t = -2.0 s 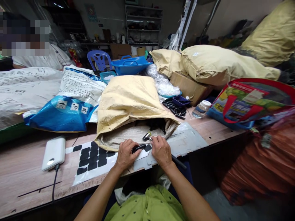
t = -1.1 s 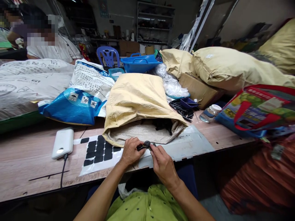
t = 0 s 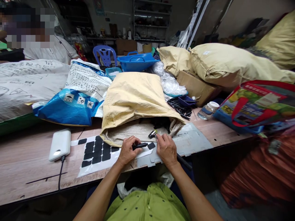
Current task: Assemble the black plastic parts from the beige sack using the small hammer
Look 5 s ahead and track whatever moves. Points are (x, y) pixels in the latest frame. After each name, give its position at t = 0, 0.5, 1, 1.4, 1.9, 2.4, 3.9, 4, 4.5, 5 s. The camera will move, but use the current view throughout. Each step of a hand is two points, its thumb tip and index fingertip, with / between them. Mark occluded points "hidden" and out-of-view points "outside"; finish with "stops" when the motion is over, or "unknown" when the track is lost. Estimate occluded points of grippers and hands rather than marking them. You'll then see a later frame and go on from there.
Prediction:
left hand: (142, 148)/(140, 145) (141, 147)/(140, 145) (141, 143)/(141, 143) (141, 143)/(142, 144) stops

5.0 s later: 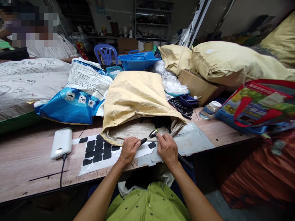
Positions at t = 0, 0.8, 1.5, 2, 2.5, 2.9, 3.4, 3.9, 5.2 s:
black plastic part: (143, 142) (143, 141) (143, 142) (143, 142) (143, 142) (143, 142) (149, 186) hidden hidden
left hand: (140, 141)/(142, 144) (141, 141)/(142, 144) (141, 141)/(142, 144) (141, 141)/(142, 144) (141, 142)/(142, 144) (141, 142)/(143, 144) (153, 188)/(150, 185) (152, 144)/(152, 144) (145, 146)/(144, 143)

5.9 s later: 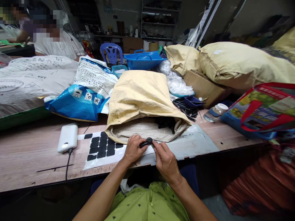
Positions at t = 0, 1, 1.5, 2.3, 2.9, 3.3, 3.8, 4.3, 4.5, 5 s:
small hammer with black handle: (153, 147) (171, 147) stops
left hand: (147, 145)/(148, 143) (146, 143)/(148, 143) (145, 142)/(147, 144) (140, 138)/(147, 140) (146, 149)/(147, 143) (147, 147)/(146, 143) stops
right hand: (157, 149)/(151, 141) (151, 143)/(149, 140) (150, 144)/(148, 141) (149, 146)/(148, 140) (149, 147)/(148, 141) (149, 146)/(148, 143) (150, 146)/(149, 146) (151, 144)/(148, 144) (152, 143)/(148, 144) (150, 147)/(147, 147)

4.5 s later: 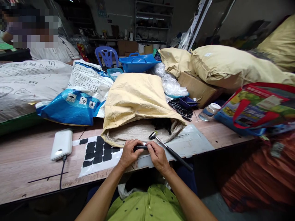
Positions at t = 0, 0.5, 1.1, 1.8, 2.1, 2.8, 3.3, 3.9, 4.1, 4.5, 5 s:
small hammer with black handle: (167, 148) (167, 148) (167, 148) (167, 148) (167, 148) (164, 145) (167, 144) (155, 149) (153, 147) (159, 146) (160, 141)
black plastic part: (142, 147) (142, 148) (151, 182) hidden hidden hidden hidden hidden hidden hidden hidden
black plastic part: hidden hidden hidden hidden hidden (145, 140) (146, 144) stops
left hand: (143, 149)/(143, 146) (143, 149)/(142, 150) (150, 182)/(150, 182) (142, 133)/(141, 130) (139, 119)/(135, 118) (142, 144)/(143, 139) (145, 147)/(145, 143) (144, 148)/(145, 146) stops
right hand: (149, 145)/(145, 146) (147, 149)/(144, 149) (155, 144)/(149, 141) (153, 145)/(148, 144) (152, 146)/(147, 145) (165, 146)/(165, 143) (170, 147)/(168, 146) (162, 156)/(156, 146) (159, 156)/(153, 146) (164, 151)/(159, 142) (157, 151)/(155, 137)

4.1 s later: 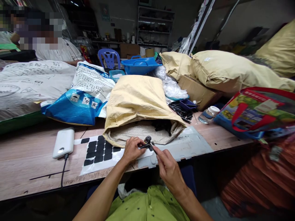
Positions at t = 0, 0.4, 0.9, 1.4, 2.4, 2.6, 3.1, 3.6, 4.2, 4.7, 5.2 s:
small hammer with black handle: (153, 147) (159, 146) (160, 142) (167, 154) stops
black plastic part: (144, 145) (145, 145) (146, 146) (143, 148) (141, 143) (142, 145) (140, 144) (139, 142) (141, 144) (140, 146) (143, 146)
right hand: (159, 157)/(153, 146) (163, 151)/(159, 142) (156, 151)/(155, 138) (149, 149)/(147, 149) (147, 142)/(142, 139) (141, 144)/(144, 145) (140, 144)/(141, 146) (147, 135)/(144, 137) (145, 137)/(143, 140) (145, 143)/(143, 141) (146, 144)/(147, 146)

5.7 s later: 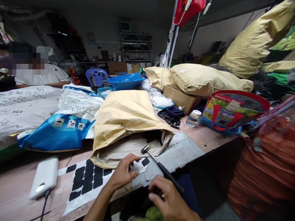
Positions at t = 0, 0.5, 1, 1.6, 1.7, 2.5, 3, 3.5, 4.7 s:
small hammer with black handle: (159, 165) (159, 165) (156, 159) (151, 167) (150, 165) (150, 156) (147, 158) (153, 166) (153, 166)
black plastic part: hidden hidden (135, 156) (137, 164) (139, 163) (138, 163) (136, 158) (134, 161) hidden
left hand: (140, 172)/(143, 160) (130, 134)/(128, 135) (133, 159)/(132, 158) (139, 167)/(138, 163) (138, 166)/(138, 163) (138, 166)/(137, 164) (134, 161)/(136, 160) (134, 166)/(135, 161) (140, 186)/(141, 176)
right hand: (153, 195)/(150, 193) (156, 182)/(152, 181) (159, 162)/(156, 160) (157, 173)/(150, 163) (157, 173)/(150, 162) (156, 159)/(151, 152) (151, 160)/(146, 151) (137, 163)/(135, 159) (143, 181)/(143, 180)

